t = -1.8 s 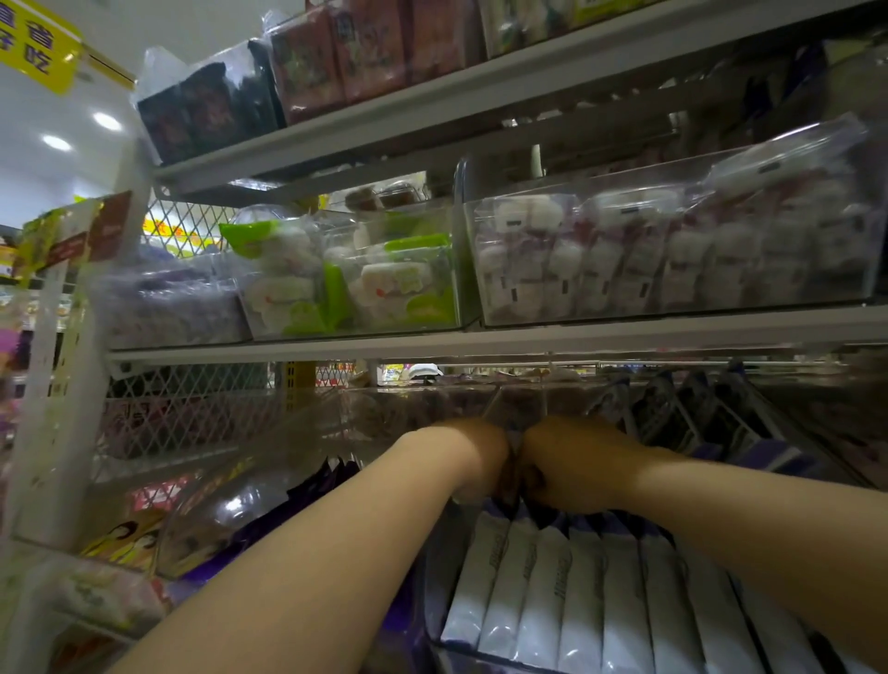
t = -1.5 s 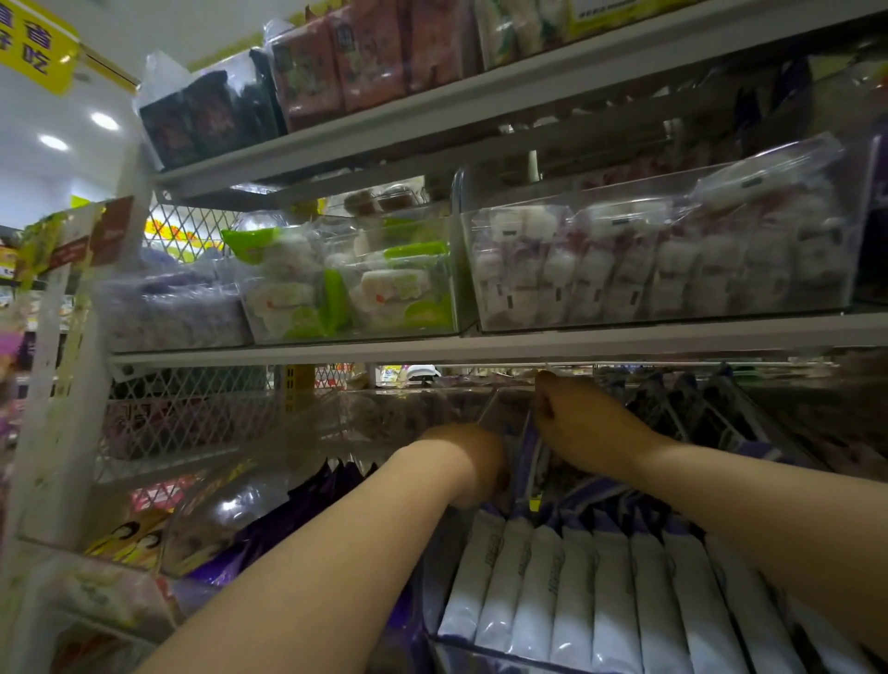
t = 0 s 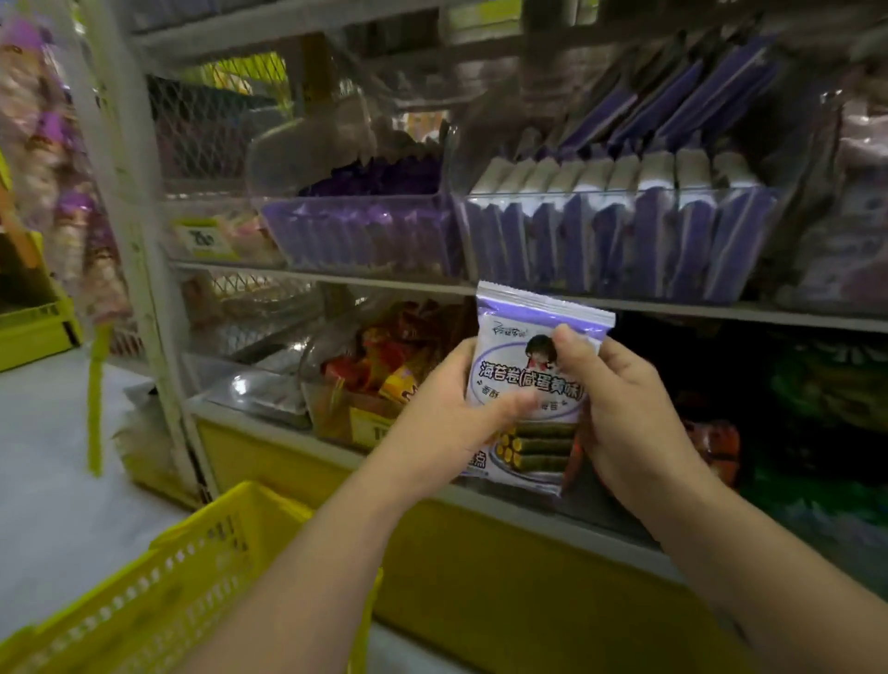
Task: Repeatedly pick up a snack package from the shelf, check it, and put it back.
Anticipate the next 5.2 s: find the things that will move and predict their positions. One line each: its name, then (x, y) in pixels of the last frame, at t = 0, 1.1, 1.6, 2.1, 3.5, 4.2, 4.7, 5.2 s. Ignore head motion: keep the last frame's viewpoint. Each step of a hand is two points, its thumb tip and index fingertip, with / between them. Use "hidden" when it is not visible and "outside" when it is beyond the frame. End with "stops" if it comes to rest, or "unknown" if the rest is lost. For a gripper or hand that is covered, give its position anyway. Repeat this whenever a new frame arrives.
purple and white seaweed roll packet: (534, 389) (494, 455) (507, 431) (513, 384) (454, 405) (471, 387) (446, 385) (452, 386)
left hand: (536, 390)/(523, 346) (446, 381)/(474, 384) (478, 440)/(495, 414) (517, 398)/(497, 349) (444, 375)/(386, 356) (480, 418)/(427, 354) (451, 416)/(423, 360) (418, 391)/(443, 376)
right hand: (558, 334)/(526, 335) (526, 408)/(489, 409) (541, 424)/(497, 434) (528, 400)/(498, 374) (483, 474)/(485, 391) (515, 420)/(512, 426) (501, 431)/(498, 438) (522, 420)/(515, 424)

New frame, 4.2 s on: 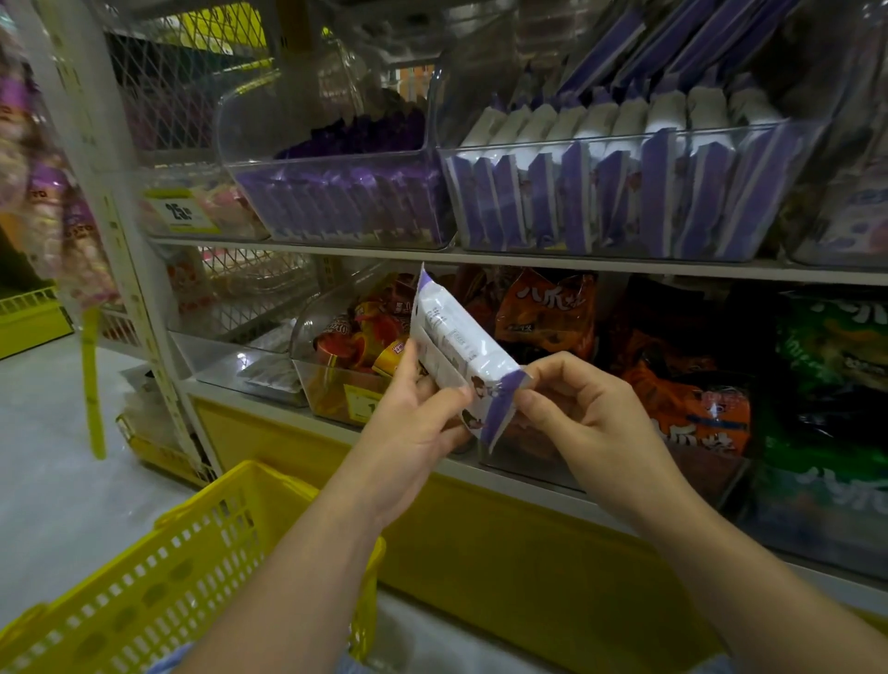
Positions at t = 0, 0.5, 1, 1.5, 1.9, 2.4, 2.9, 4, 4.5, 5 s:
purple and white seaweed roll packet: (463, 360) (438, 358) (442, 360) (457, 284) (526, 202) outside outside (539, 18) (531, 51) hidden
left hand: (474, 392)/(419, 326) (445, 391)/(414, 333) (408, 365)/(435, 348) (470, 357)/(429, 280) (486, 215)/(453, 149) outside (487, 75)/(497, 78) (502, 120)/(498, 122) (512, 92)/(496, 103) (517, 71)/(536, 57)
right hand: (511, 393)/(507, 400) (496, 406)/(492, 413) (518, 393)/(509, 398) (534, 349)/(531, 350) (525, 331)/(523, 137) (586, 27)/outside outside (518, 7)/(525, 28) (506, 24)/(501, 10) (527, 67)/(525, 83)

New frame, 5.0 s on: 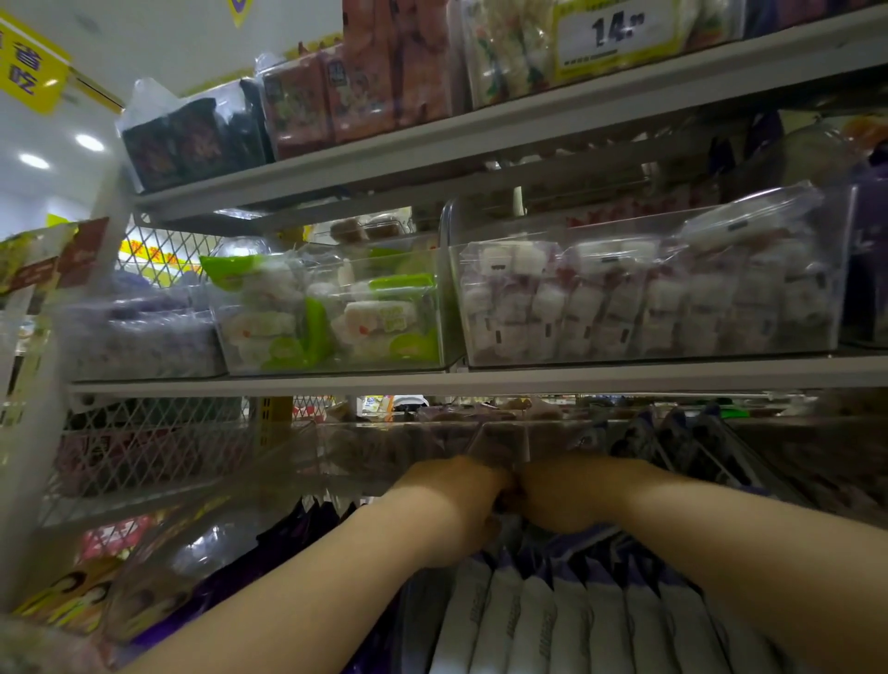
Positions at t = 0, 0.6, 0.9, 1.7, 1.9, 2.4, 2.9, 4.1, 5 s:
purple and white seaweed roll packet: hidden (555, 502) (583, 509) outside outside outside outside outside outside
left hand: (497, 514)/(514, 490) (479, 518)/(516, 503) (480, 492)/(501, 474) outside outside outside outside outside outside
right hand: (506, 500)/(504, 502) (591, 492)/(582, 507) (593, 550)/(548, 525) outside outside outside outside outside outside

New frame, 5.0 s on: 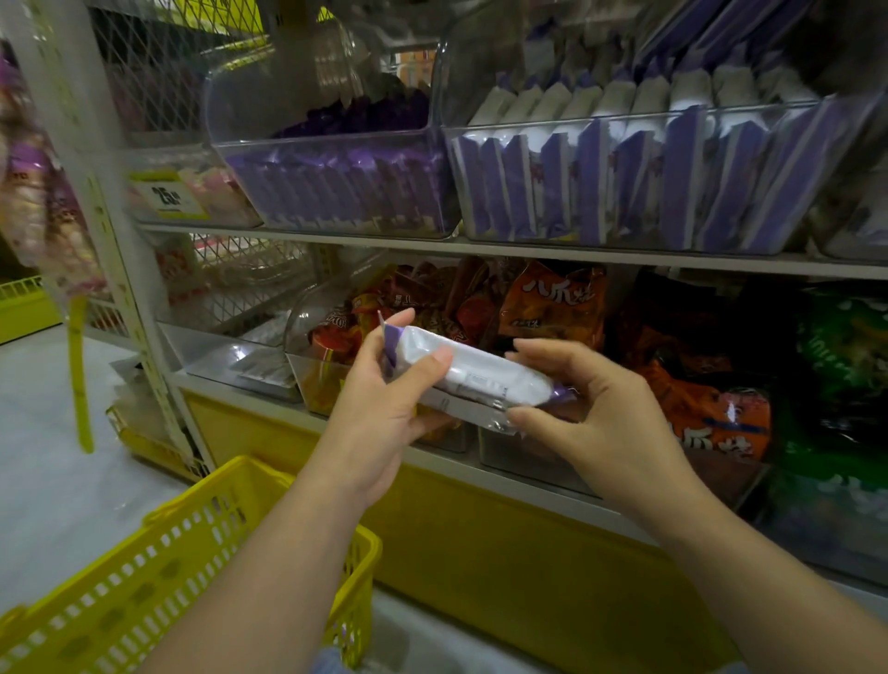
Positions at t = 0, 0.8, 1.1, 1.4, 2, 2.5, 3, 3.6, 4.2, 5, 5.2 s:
purple and white seaweed roll packet: (469, 378) (469, 351) (471, 349) (461, 347) (461, 354) (519, 371) (547, 335) outside outside (524, 11) (523, 14)
left hand: (447, 359)/(425, 306) (456, 355)/(405, 307) (494, 397)/(428, 311) (490, 398)/(420, 314) (432, 363)/(437, 331) (504, 390)/(494, 333) (510, 385)/(476, 296) outside outside (518, 64)/outside (524, 56)/(549, 3)
right hand: (504, 410)/(509, 346) (514, 393)/(507, 400) (506, 400)/(513, 406) (485, 414)/(503, 375) (507, 421)/(497, 387) (551, 351)/(522, 327) (640, 303)/(611, 274) outside (570, 26)/(562, 40) (557, 59)/(540, 74) (565, 61)/(536, 83)

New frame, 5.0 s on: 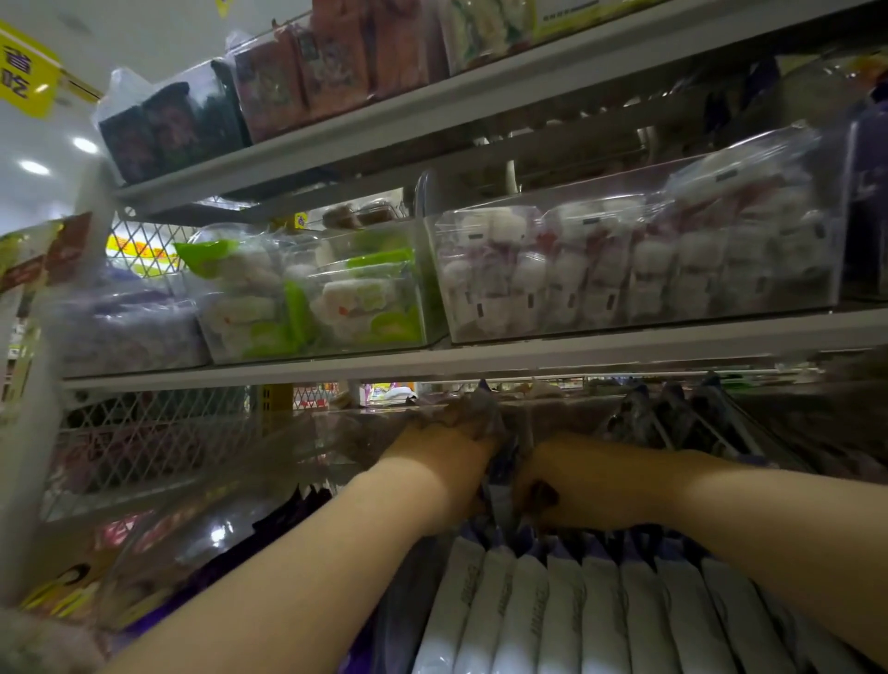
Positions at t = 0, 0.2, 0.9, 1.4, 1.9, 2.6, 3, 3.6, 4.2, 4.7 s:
purple and white seaweed roll packet: (481, 431) (481, 432) (484, 433) (479, 475) (472, 553) stops
purple and white seaweed roll packet: hidden hidden (556, 465) (559, 600) outside outside outside outside outside outside
left hand: (482, 498)/(502, 426) (486, 490)/(504, 434) (479, 479)/(497, 428) (440, 491)/(518, 541) outside outside outside outside outside outside
right hand: (521, 511)/(506, 514) (530, 509)/(503, 522) (564, 420)/(549, 417) outside outside outside outside outside outside outside

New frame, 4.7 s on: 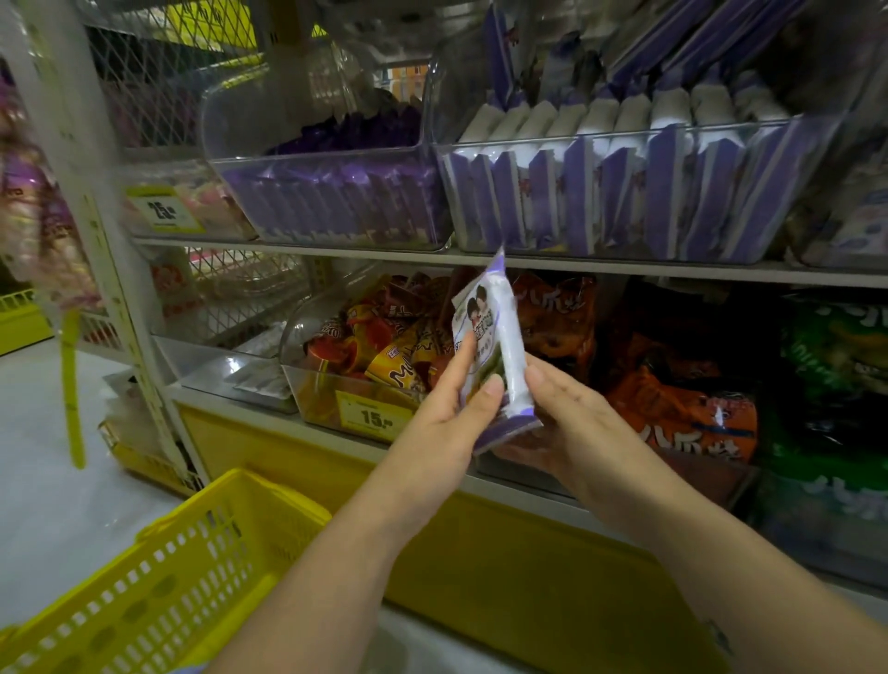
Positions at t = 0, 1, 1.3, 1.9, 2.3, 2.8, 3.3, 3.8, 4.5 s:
purple and white seaweed roll packet: (494, 354) (472, 379) (468, 393) (425, 377) (468, 354) (506, 360) (506, 386) (496, 415) (547, 324)
left hand: (505, 390)/(485, 322) (434, 355)/(393, 296) (472, 368)/(419, 299) (393, 337)/(396, 333) (467, 368)/(416, 326) (508, 413)/(469, 336) (485, 415)/(487, 341) (467, 384)/(475, 370) (503, 350)/(453, 264)
right hand: (520, 367)/(487, 341) (486, 427)/(484, 357) (478, 439)/(462, 345) (497, 409)/(501, 409) (512, 380)/(523, 392) (514, 379)/(512, 396) (486, 425)/(482, 387) (493, 468)/(476, 410) (571, 298)/(603, 222)

